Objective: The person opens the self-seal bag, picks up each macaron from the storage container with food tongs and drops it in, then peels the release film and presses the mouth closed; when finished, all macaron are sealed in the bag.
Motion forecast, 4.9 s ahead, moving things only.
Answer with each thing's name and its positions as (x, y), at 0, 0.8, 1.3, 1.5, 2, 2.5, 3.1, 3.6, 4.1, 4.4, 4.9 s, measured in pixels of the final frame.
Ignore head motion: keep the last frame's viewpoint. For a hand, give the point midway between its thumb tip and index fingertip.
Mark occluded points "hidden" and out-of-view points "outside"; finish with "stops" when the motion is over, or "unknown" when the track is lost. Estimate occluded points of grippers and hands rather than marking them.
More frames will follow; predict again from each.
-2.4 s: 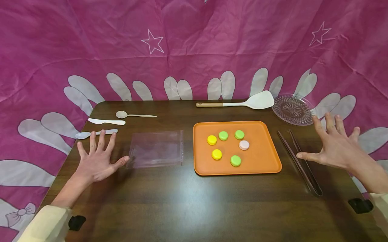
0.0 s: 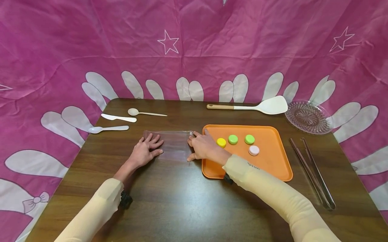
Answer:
metal food tongs: (313, 173) (313, 173) (313, 173) (313, 173) (313, 173) (311, 173) (311, 167) (308, 163) (305, 168) (302, 170) (297, 164)
right hand: (185, 151) (189, 148) (261, 137) (300, 148) (315, 168) (312, 169) (316, 168) (309, 161) (302, 166) (298, 167) (291, 161)

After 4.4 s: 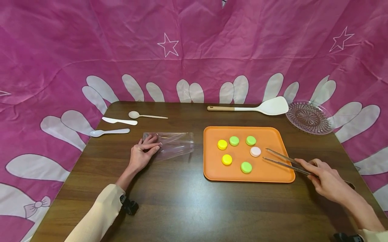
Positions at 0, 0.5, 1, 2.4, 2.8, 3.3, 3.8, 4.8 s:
metal food tongs: (306, 169) (300, 162) (298, 160) (285, 155) (262, 149) (239, 145) (217, 144) (197, 144)
pale pink macaron: (255, 151) (255, 151) (255, 151) (241, 149) (222, 145) (203, 143) (182, 145) (163, 144)
right hand: (300, 168) (293, 161) (291, 159) (277, 154) (256, 148) (235, 144) (214, 143) (192, 143)

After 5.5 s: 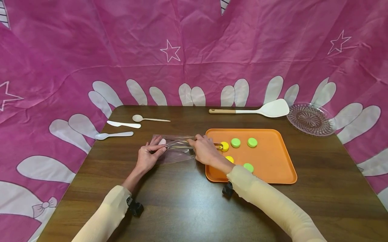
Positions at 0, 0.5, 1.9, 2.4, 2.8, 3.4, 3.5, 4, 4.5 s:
metal food tongs: (193, 145) (191, 145) (246, 141) (275, 148) (289, 151) (297, 154) (297, 154) (295, 154) (292, 153)
right hand: (189, 145) (187, 146) (242, 142) (269, 148) (281, 149) (289, 152) (289, 152) (289, 153) (285, 152)

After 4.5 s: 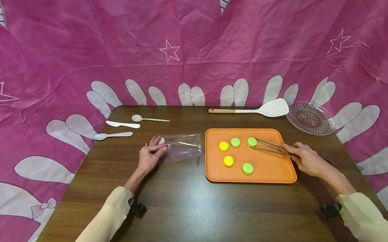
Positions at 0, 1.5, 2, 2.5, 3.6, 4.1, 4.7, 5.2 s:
metal food tongs: (292, 153) (289, 149) (277, 145) (262, 144) (218, 144) (204, 145) (196, 145) (191, 146)
green macaron: (252, 142) (248, 140) (236, 139) (223, 140) (182, 147) (170, 149) (162, 150) (156, 152)
right hand: (285, 152) (283, 148) (272, 147) (257, 144) (214, 145) (200, 146) (191, 148) (187, 148)

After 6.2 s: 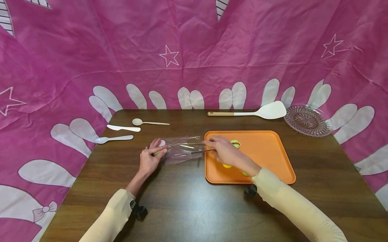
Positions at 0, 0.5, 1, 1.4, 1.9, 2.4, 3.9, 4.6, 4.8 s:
metal food tongs: (208, 147) (237, 143) (264, 147) (274, 149) (276, 150) (274, 150) (273, 151) (271, 149) (269, 148)
right hand: (205, 147) (233, 144) (257, 147) (268, 150) (270, 151) (267, 151) (267, 151) (265, 150) (264, 150)

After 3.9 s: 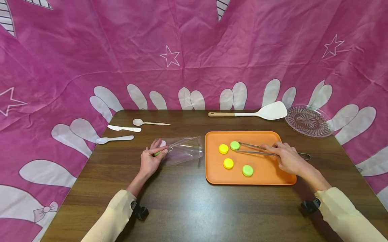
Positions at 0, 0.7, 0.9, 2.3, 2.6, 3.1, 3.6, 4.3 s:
metal food tongs: (273, 151) (272, 150) (270, 149) (230, 148) (222, 147) (210, 148) (204, 148) (200, 148)
green macaron: (235, 145) (233, 144) (231, 144) (194, 148) (186, 148) (176, 149) (171, 150) (169, 150)
right hand: (268, 152) (266, 151) (265, 150) (225, 148) (217, 148) (205, 149) (199, 150) (195, 150)

